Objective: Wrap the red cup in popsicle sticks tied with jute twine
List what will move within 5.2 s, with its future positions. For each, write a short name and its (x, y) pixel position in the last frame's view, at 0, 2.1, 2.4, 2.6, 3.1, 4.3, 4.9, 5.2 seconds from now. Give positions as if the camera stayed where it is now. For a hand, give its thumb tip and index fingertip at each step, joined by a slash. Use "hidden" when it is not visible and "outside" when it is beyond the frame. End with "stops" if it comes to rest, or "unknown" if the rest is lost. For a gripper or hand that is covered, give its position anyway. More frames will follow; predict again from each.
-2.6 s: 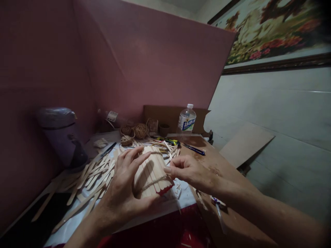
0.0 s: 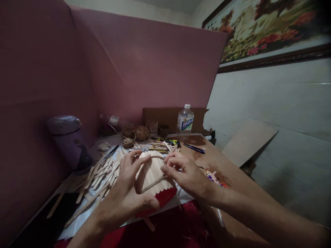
red cup covered in popsicle sticks: (156, 179) (154, 185) (154, 186) (154, 186) (154, 187) (152, 186) stops
length of jute twine: (161, 178) (126, 191) (123, 192) (123, 193) (124, 200) stops
floral hot glue gun: (215, 180) (215, 180) (215, 180) (223, 195) (234, 175) hidden hidden (154, 193)
left hand: (160, 199)/(155, 160) (153, 189)/(152, 183) (150, 192)/(150, 183) (147, 191)/(147, 183) (150, 195)/(147, 188) (151, 194)/(148, 186) stops
right hand: (161, 167)/(170, 179) (204, 162)/(209, 172) (234, 208)/(225, 189) (228, 201)/(220, 187) (232, 182)/(231, 185) (172, 197)/(187, 195) (170, 196)/(181, 193) (171, 192)/(183, 191)

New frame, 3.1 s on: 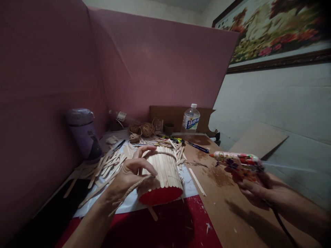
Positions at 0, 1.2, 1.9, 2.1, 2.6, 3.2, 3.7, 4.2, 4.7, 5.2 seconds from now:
floral hot glue gun: (240, 166) (183, 164) (181, 165) (183, 164) (188, 164) (194, 165) (185, 167) (186, 166) (194, 166) (199, 166)
right hand: (236, 178)/(235, 182) (180, 183)/(193, 184) (178, 182)/(187, 183) (179, 179)/(189, 181) (186, 182)/(189, 179) (190, 180)/(200, 183) (182, 183)/(192, 185) (182, 182)/(192, 184) (188, 181)/(196, 184) (194, 181)/(208, 189)

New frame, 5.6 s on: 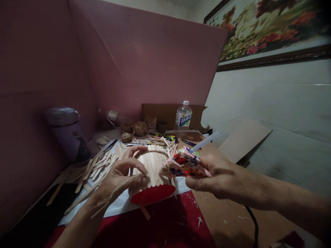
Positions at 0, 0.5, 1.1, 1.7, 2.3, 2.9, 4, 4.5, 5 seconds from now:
floral hot glue gun: (185, 164) (187, 164) (189, 165) (193, 166) (193, 167) (192, 165) (193, 166) (194, 167) (195, 169)
right hand: (181, 180)/(192, 181) (184, 182)/(191, 184) (192, 183)/(193, 186) (197, 186)/(194, 185) (191, 184)/(197, 188) (191, 182)/(204, 186) (190, 180)/(204, 186) (190, 181)/(190, 182) (192, 181)/(195, 184)

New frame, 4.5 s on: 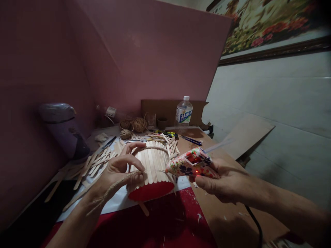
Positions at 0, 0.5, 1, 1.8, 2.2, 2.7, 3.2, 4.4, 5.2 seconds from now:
floral hot glue gun: (193, 164) (195, 166) (195, 166) (194, 165) (193, 166) (194, 165) (194, 166) (197, 167) (200, 163)
right hand: (189, 178)/(189, 179) (191, 178)/(195, 180) (193, 179)/(198, 183) (192, 179)/(194, 182) (192, 180)/(197, 184) (192, 182)/(196, 183) (191, 180)/(196, 182) (195, 182)/(204, 185) (202, 179)/(209, 188)

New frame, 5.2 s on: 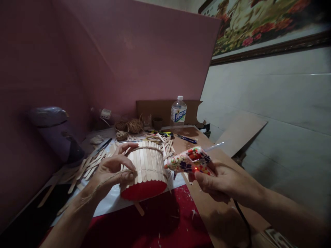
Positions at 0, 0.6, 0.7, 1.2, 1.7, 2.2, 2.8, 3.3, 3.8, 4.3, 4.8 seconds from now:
red cup covered in popsicle sticks: (145, 171) (145, 172) (144, 172) (143, 173) (140, 174) (138, 174) (140, 172) (142, 168) stops
length of jute twine: (110, 180) (108, 182) (108, 183) (107, 183) (105, 184) (137, 169) (147, 163) (151, 165) (150, 169) stops
floral hot glue gun: (190, 161) (203, 158) (202, 161) (207, 162) (207, 169) stops
left hand: (133, 177)/(131, 172) (133, 177)/(132, 172) (132, 176)/(132, 172) (134, 177)/(133, 173) (133, 177)/(134, 168) (134, 180)/(136, 160) (138, 183)/(140, 164) (152, 188)/(145, 157) (146, 186)/(145, 157) (148, 185)/(147, 158) (147, 186)/(147, 159)
right hand: (191, 176)/(200, 185) (208, 162)/(202, 158) (208, 165)/(201, 158) (212, 165)/(208, 161) (148, 170)/(141, 166) (144, 165)/(150, 175) (144, 159)/(153, 168) (145, 163)/(152, 172) (148, 160)/(156, 172) (150, 160)/(161, 170) (151, 160)/(158, 169)

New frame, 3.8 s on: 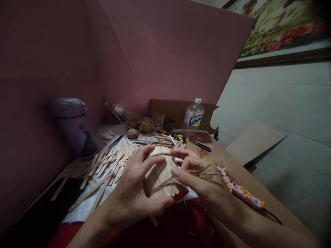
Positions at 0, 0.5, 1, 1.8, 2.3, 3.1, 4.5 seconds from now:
length of jute twine: (177, 179) (177, 179) (178, 178) (182, 179) (184, 180) (184, 180) (181, 179)
right hand: (173, 168)/(183, 183) (175, 168)/(187, 181) (177, 168)/(185, 179) (182, 168)/(190, 180) (186, 170)/(187, 176) (186, 173)/(184, 170) (184, 172)/(191, 185)

